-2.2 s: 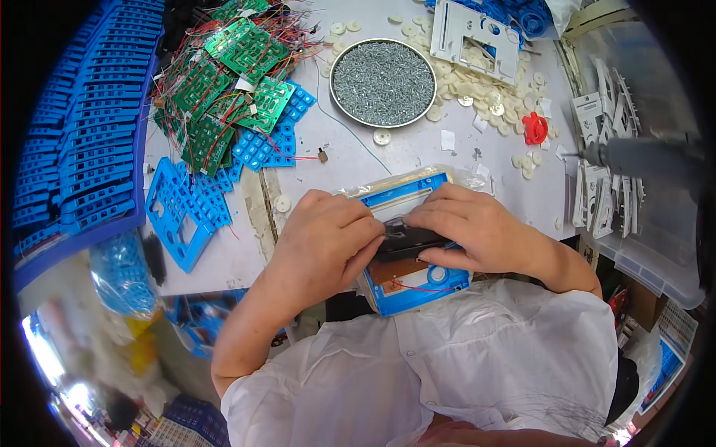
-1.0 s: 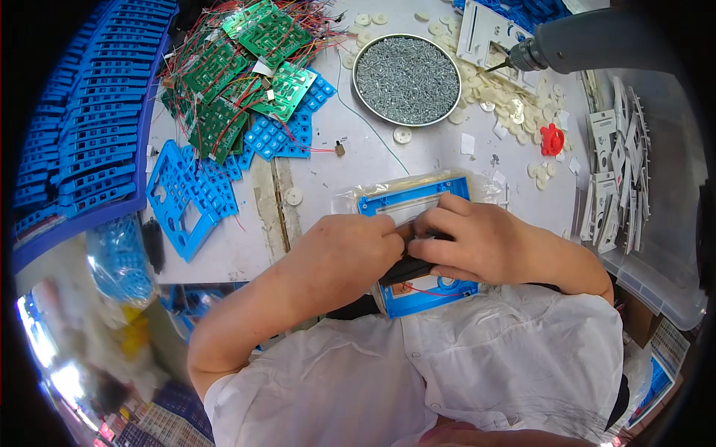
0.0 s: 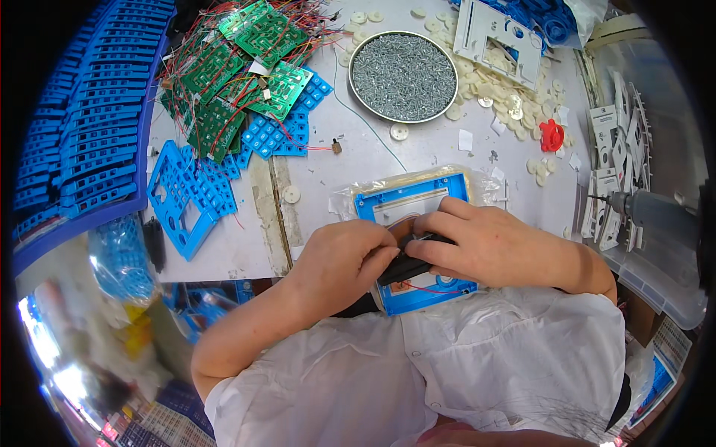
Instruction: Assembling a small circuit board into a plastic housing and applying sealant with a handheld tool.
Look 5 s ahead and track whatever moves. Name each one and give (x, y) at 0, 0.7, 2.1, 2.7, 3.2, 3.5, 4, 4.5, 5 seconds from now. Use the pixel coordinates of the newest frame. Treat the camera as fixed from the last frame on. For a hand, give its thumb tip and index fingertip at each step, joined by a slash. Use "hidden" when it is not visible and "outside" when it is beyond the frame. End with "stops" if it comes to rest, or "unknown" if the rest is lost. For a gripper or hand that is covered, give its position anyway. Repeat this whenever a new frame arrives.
black plastic motor mechanism: (405, 264) (407, 265) (394, 260) (394, 262) (392, 262) (390, 265) (394, 268) (399, 266) (398, 272)
left hand: (389, 254)/(389, 247) (376, 263)/(379, 255) (387, 250)/(375, 250) (384, 251)/(373, 251) (386, 246)/(378, 251) (386, 249)/(380, 254) (391, 249)/(383, 255) stops
right hand: (438, 270)/(419, 251) (441, 269)/(418, 239) (423, 279)/(411, 251) (423, 276)/(417, 253) (428, 274)/(415, 250) (420, 280)/(413, 242) (432, 277)/(407, 236) (432, 273)/(413, 247) (429, 275)/(414, 251)

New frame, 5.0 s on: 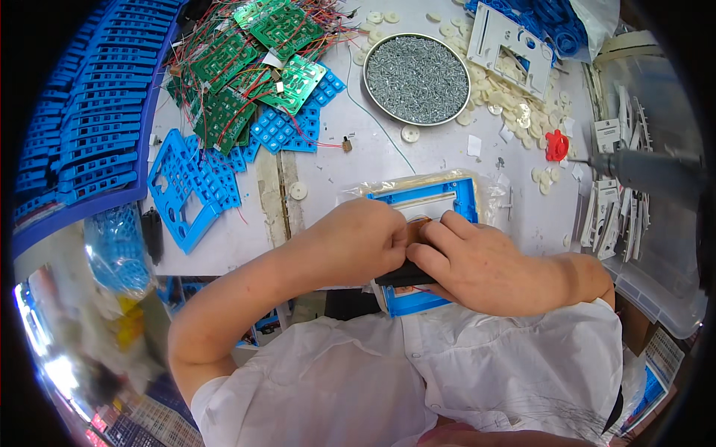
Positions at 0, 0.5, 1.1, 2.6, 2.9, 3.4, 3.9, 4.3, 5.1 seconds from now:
black plastic motor mechanism: (406, 274) (417, 272) (425, 270) (419, 271) (413, 268) (406, 268) (405, 267) (420, 227) (419, 209)
gray electric screwdriver: (653, 173) (653, 173) (653, 173) (602, 322) (574, 336) (542, 358) (528, 339) (691, 179) (691, 179)
left hand: (399, 251)/(392, 252) (402, 252)/(395, 255) (415, 87)/(408, 88) (399, 282)/(393, 256) (399, 283)/(394, 256) (407, 283)/(395, 256) (406, 281)/(399, 254) (401, 245)/(392, 218) (393, 250)/(395, 209)
right hand: (433, 277)/(420, 253) (436, 288)/(419, 249) (608, 228)/(644, 177) (503, 376)/(508, 332) (464, 350)/(473, 311) (420, 342)/(447, 314) (406, 322)/(430, 289) (502, 293)/(594, 262) (454, 223)/(438, 193)

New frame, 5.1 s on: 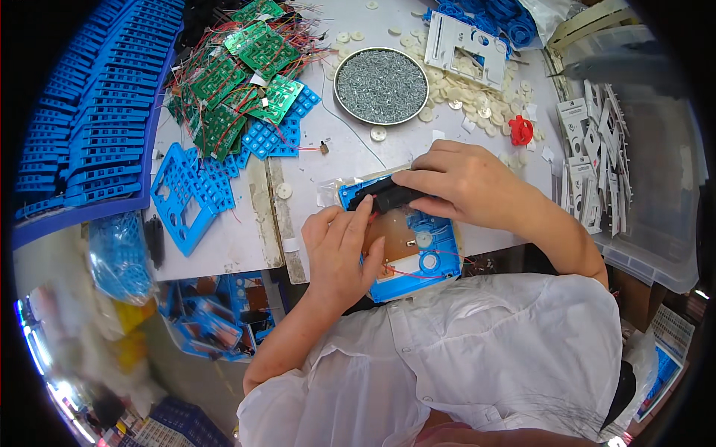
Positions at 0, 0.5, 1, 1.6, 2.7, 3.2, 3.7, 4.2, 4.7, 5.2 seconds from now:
blue housing with brown circuit board: (403, 236) (403, 236) (403, 236) (403, 236) (403, 236) (403, 236) (403, 236) (403, 236) (403, 236) (342, 267)
black plastic motor mechanism: (389, 197) (390, 198) (390, 194) (391, 192) (401, 186) (401, 186) (401, 186) (408, 189) (403, 192) (279, 241)
gray electric screwdriver: (621, 94) (621, 94) (621, 94) (621, 94) (603, 120) (626, 201) (616, 200) (541, 135) (506, 102) (645, 73)
left hand: (372, 239)/(368, 198) (360, 238)/(362, 212) (367, 236)/(370, 204) (370, 237)/(375, 203) (379, 75)/(367, 78) (417, 220)/(421, 215) (417, 228)/(419, 217) (400, 208)/(397, 187) (400, 212)/(397, 183) (291, 260)/(270, 220)
right hand: (423, 206)/(403, 179) (425, 215)/(407, 183) (425, 206)/(411, 181) (422, 196)/(408, 174) (539, 149)/(514, 53) (538, 259)/(524, 149) (531, 257)/(525, 163) (423, 158)/(426, 114) (412, 158)/(408, 117) (583, 196)/(650, 162)

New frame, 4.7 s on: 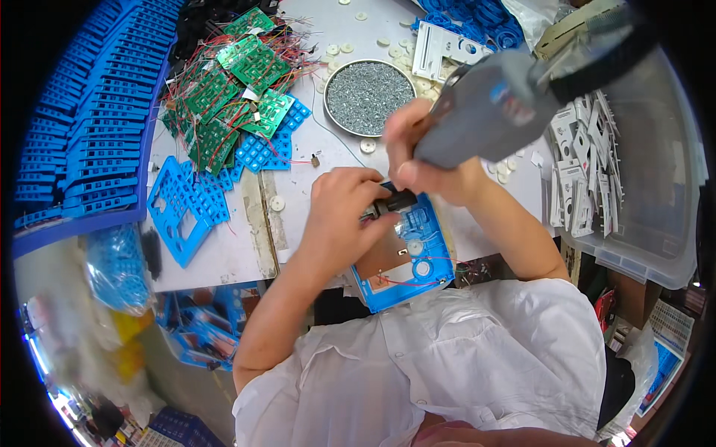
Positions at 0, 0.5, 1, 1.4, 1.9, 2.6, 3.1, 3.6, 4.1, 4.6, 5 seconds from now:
blue housing with brown circuit board: (401, 246) (335, 281) (205, 356) (212, 326) hidden hidden hidden hidden hidden hidden hidden
black plastic motor mechanism: (390, 202) (272, 254) (203, 371) hidden hidden hidden hidden hidden hidden hidden hidden
gray electric screwdriver: (487, 112) (628, 73) stops
blue plastic wheel knob: hidden hidden hidden hidden hidden (395, 27) (379, 8) (394, 214) (411, 250) (405, 249) (401, 211)
left hand: (389, 221)/(385, 194) (283, 272)/(263, 234) (198, 368)/(198, 365) (194, 332)/(175, 334) (384, 257)/(392, 239) (383, 242)/(389, 230) (381, 234)/(385, 223) (386, 223)/(387, 220) (391, 279)/(400, 265) (390, 311)/(405, 267) (381, 276)/(394, 232)
right hand: (396, 170)/(392, 130) (567, 201)/(634, 163) (495, 111)/(487, 69) (487, 82)/(494, 41) (417, 1)/outside outside (371, 21)/outside (415, 231)/(418, 209) (423, 256)/(412, 239) (406, 249)/(406, 238) (528, 176)/(532, 162)

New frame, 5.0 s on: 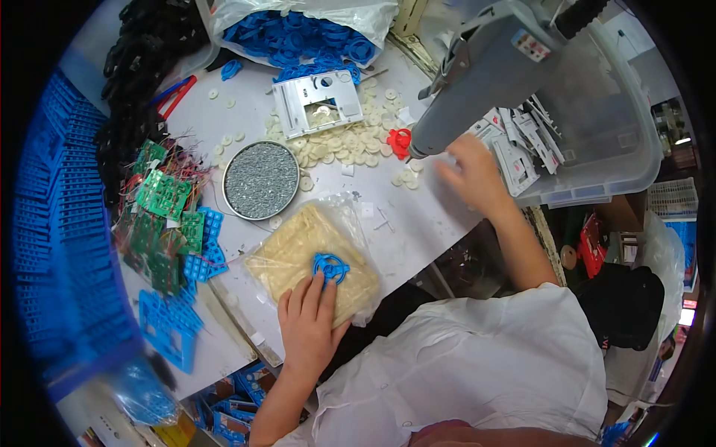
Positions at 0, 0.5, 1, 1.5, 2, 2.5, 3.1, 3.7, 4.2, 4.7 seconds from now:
blue housing panel with keypad holes: (168, 330) (168, 330) (177, 322) (160, 330) (276, 368) (280, 317) (286, 315) (299, 320) (305, 331) (305, 333)
white printed faceplate: hidden hidden hidden (469, 191) (298, 364) (309, 352) (302, 346) (301, 345) (305, 356) (310, 357)
left hand: (344, 322)/(333, 284) (154, 273)/(139, 261) (175, 344)/(161, 349) (160, 357)/(143, 353) (253, 338)/(248, 301) (239, 402)/(263, 325) (271, 362)/(254, 334) (275, 349)/(236, 329) (288, 365)/(242, 342) (293, 369)/(246, 347)
right hand: (441, 168)/(439, 153) (432, 66)/(440, 46) (517, 100)/(512, 92) (513, 187)/(502, 154) (333, 328)/(312, 331) (348, 334)/(331, 329) (348, 323)/(302, 289) (335, 339)/(299, 296) (339, 356)/(303, 311) (344, 353)/(303, 310)

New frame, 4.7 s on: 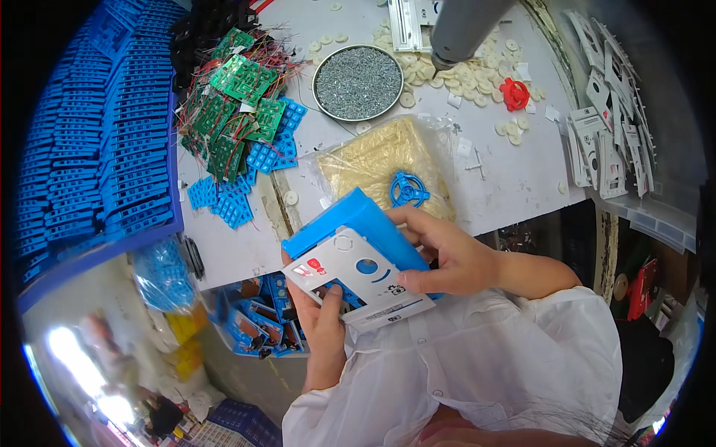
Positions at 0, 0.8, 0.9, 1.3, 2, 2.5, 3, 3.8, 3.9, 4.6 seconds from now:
blue housing panel with keypad holes: (360, 253) (350, 259) (352, 261) (348, 259) (347, 222) (358, 229) (387, 191) stops
white printed faceplate: (358, 279) (353, 279) (355, 279) (350, 279) (348, 241) (349, 232) (380, 187) (377, 173) stops
left hand: (335, 288)/(292, 251) (351, 317)/(273, 280) (353, 315)/(277, 278) (336, 315)/(289, 285) (322, 282)/(286, 248) (307, 232)/(300, 190) (357, 203)/(314, 167) (378, 224)/(379, 189) (378, 223)/(379, 189) (387, 214)/(388, 199)
right hand: (401, 286)/(371, 226) (388, 254)/(361, 216) (385, 252)/(360, 218) (380, 268)/(360, 222) (404, 266)/(378, 181) (415, 202)/(389, 156) (421, 186)/(407, 143) (465, 98)/(464, 93) (464, 96)/(463, 91) (425, 210)/(411, 195)

